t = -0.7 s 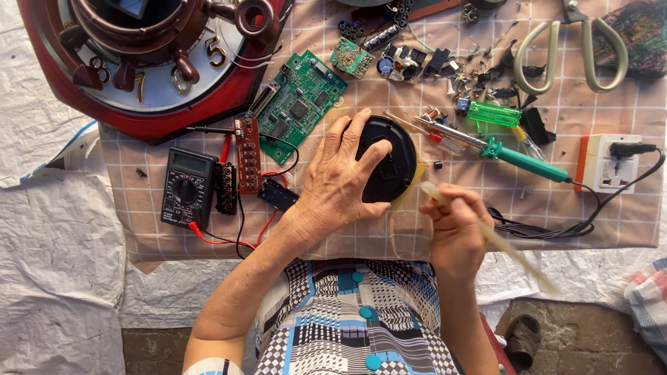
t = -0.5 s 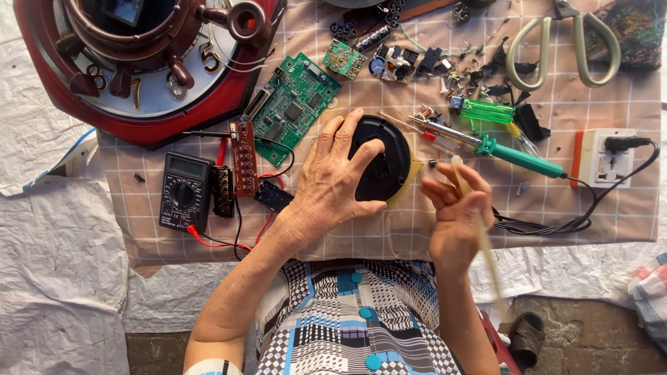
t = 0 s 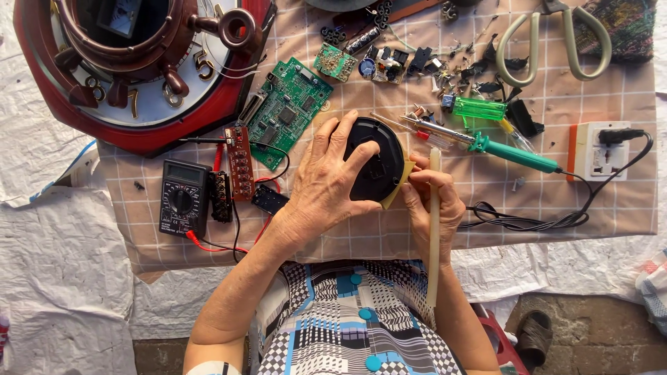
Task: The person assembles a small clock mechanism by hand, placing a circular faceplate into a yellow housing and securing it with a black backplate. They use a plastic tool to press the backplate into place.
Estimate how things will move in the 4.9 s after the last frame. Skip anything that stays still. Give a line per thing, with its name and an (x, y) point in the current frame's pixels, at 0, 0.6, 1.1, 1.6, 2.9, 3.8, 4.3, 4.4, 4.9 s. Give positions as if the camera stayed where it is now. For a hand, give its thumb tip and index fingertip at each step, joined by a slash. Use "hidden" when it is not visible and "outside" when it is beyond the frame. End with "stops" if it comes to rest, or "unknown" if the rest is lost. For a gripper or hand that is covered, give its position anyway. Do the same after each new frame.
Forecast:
round black and yellow clock: (371, 160) (369, 159) (368, 160) (366, 160) (373, 162) (364, 169) (363, 169) (362, 167) (354, 176)
long translucent glue stick: (434, 227) (433, 228) (435, 203) (428, 205) (505, 111) stops
left hand: (374, 207)/(376, 147) (372, 205)/(377, 146) (371, 210)/(377, 145) (374, 206)/(380, 145) (380, 206)/(388, 143) (335, 207)/(340, 172) (340, 194)/(342, 173) (338, 194)/(341, 173) (327, 184)/(330, 169)
right hand: (403, 184)/(413, 177) (401, 185)/(412, 178) (397, 163)/(413, 157) (401, 162)/(412, 161) (416, 186)/(406, 166) (402, 197)/(391, 166) (399, 193)/(391, 166) (399, 191)/(391, 164) (394, 207)/(391, 168)

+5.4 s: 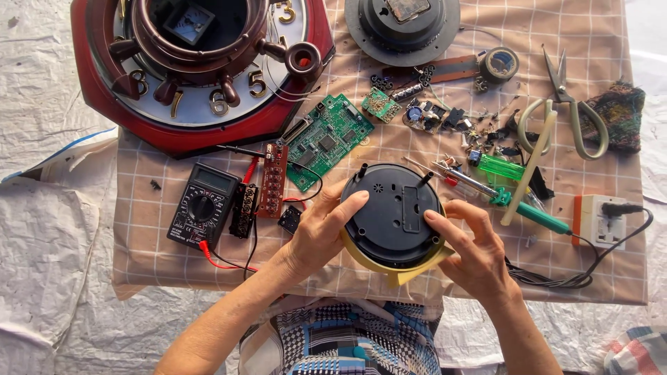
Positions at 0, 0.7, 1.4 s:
round black and yellow clock: (394, 219) (398, 205) (397, 220)
right hand: (422, 239)/(426, 213) (434, 221)/(425, 207) (431, 234)/(431, 220)

